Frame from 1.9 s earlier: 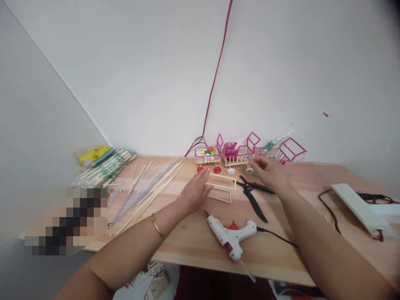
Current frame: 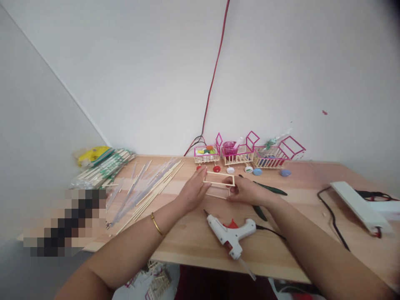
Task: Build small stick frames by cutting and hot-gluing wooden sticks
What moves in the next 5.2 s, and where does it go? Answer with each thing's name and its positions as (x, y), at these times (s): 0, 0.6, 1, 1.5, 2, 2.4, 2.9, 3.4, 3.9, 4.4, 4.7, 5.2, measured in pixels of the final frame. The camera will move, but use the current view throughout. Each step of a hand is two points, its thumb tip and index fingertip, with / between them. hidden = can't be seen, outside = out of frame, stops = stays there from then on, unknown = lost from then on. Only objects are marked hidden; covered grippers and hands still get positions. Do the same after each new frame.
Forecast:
left hand: (210, 183)/(209, 169) (208, 188)/(210, 167) (203, 191)/(210, 167) (201, 189)/(208, 178) (202, 188)/(208, 181) (202, 188)/(209, 181) (202, 189)/(208, 184) (203, 189)/(208, 185) (203, 188)/(208, 184) (201, 191)/(208, 184) (201, 191)/(210, 178) (202, 191)/(209, 173)
right hand: (229, 199)/(225, 185) (231, 194)/(227, 184) (233, 183)/(229, 179) (232, 187)/(231, 187) (231, 193)/(233, 196) (233, 194)/(235, 197) (233, 195)/(235, 198) (232, 197)/(235, 199) (232, 197)/(234, 200) stops

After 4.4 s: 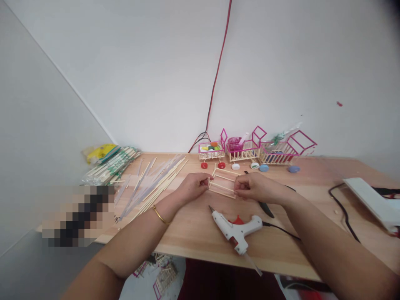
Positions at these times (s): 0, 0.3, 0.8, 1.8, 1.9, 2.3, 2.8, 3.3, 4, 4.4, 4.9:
wooden stick frame: (223, 183) (222, 183) (222, 183) (221, 182) (220, 181) (219, 180) stops
left hand: (206, 187)/(213, 180) (206, 187)/(215, 174) (206, 187)/(214, 169) (203, 179)/(208, 167) (203, 177)/(206, 166) (220, 194)/(214, 181) (212, 190)/(213, 184) (211, 192)/(212, 186) (211, 195)/(214, 183) (198, 165)/(198, 173) (185, 159)/(185, 173)
right hand: (237, 194)/(239, 196) (236, 194)/(239, 197) (235, 195)/(238, 197) (239, 186)/(234, 179) (238, 187)/(232, 181) (237, 192)/(233, 191) (235, 190)/(231, 189) (234, 192)/(227, 188) (233, 194)/(224, 184) (235, 183)/(230, 168) (234, 173)/(242, 180)

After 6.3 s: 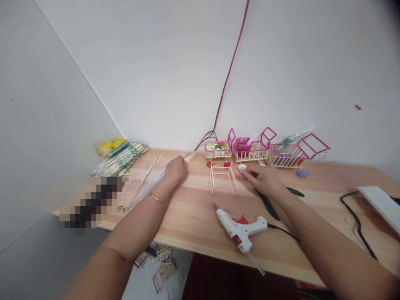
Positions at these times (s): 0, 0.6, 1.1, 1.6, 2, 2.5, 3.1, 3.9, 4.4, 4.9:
long wooden stick: (189, 157) (221, 175) (227, 167) (243, 163) (238, 155) (236, 156) (233, 155) (234, 155) (234, 155) (234, 163)
left hand: (184, 162)/(183, 163) (211, 176)/(212, 176) (220, 180)/(228, 179) (210, 170)/(213, 166) (209, 169)/(211, 166) (209, 168)/(211, 165) (213, 158)/(215, 158) (230, 162)/(231, 164) (234, 153)/(231, 154) unknown
right hand: (241, 172)/(248, 179) (244, 170)/(242, 170) (240, 179)/(243, 185) (240, 169)/(236, 169) (233, 166)/(231, 170) stops

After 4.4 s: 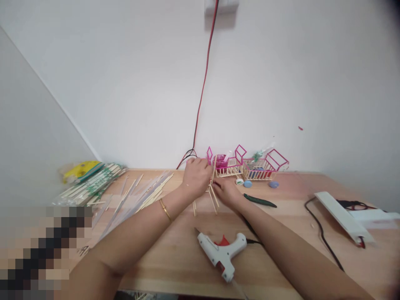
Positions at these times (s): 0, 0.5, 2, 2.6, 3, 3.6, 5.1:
dark-handled cutting pliers: (251, 202) (251, 202) (251, 202) (242, 206) (248, 192) (197, 199) (205, 205)
long wooden stick: (213, 173) (215, 181) (213, 174) (194, 187) (190, 184) (188, 187) (200, 198)
right hand: (214, 184)/(212, 188) (215, 184)/(212, 186) (231, 164)/(227, 160) (241, 218)/(246, 196) (253, 207)/(247, 184) (212, 210)/(201, 184) (220, 217)/(204, 199)

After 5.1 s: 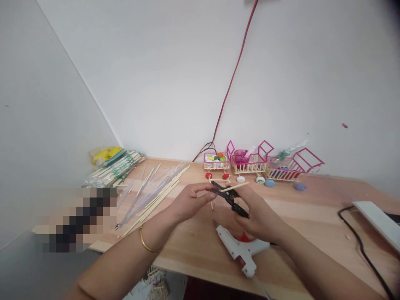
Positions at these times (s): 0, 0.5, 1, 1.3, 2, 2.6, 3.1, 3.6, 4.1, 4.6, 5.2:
dark-handled cutting pliers: (231, 198) (233, 219) (231, 226) (232, 223) (273, 211) (313, 199) stops
long wooden stick: (224, 191) (217, 221) (207, 238) (206, 236) (195, 207) (216, 229) (227, 214) (235, 209) (238, 202) stops
short wooden stick piece: hidden hidden hidden hidden (213, 175) (239, 202) (246, 218) (247, 206) (251, 195) stops
left hand: (218, 197)/(223, 192) (217, 232)/(235, 203) (218, 235)/(239, 213) (217, 228)/(235, 206) (208, 187)/(211, 178) (239, 207)/(240, 204) (241, 200)/(234, 188) (245, 200)/(243, 207) (245, 201)/(243, 211) (244, 199)/(244, 211) (236, 203)/(235, 216)
right hand: (243, 213)/(226, 192) (244, 236)/(223, 210) (239, 243)/(218, 216) (237, 241)/(218, 215) unknown

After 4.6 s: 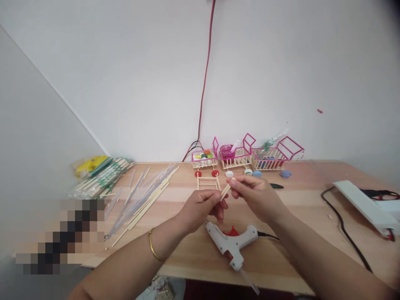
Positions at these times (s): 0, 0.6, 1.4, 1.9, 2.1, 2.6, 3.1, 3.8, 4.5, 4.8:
dark-handled cutting pliers: (276, 186) (276, 186) (276, 186) (246, 190) (251, 194) (184, 189) (196, 190) (237, 214) (216, 219) (229, 200)
long wooden stick: (219, 198) (221, 196) (213, 181) (207, 172) (207, 172) (205, 171) (218, 181) (223, 198) (206, 225) (197, 196)
short wooden stick piece: hidden hidden hidden hidden hidden hidden hidden hidden (212, 196) (194, 174)
left hand: (224, 195)/(227, 207) (219, 199)/(220, 212) (209, 188)/(214, 194) (203, 182)/(209, 183) (204, 181)/(210, 183) (201, 180)/(206, 188) (210, 188)/(213, 199) (215, 221)/(225, 184) (211, 225)/(227, 191) (200, 193)/(205, 167)
right hand: (231, 182)/(229, 188) (232, 179)/(231, 185) (238, 179)/(236, 178) (256, 204)/(258, 189) (263, 200)/(265, 193) (238, 201)/(220, 176) (232, 205)/(217, 186) (238, 221)/(216, 195) (230, 225)/(212, 200) (242, 206)/(224, 184)

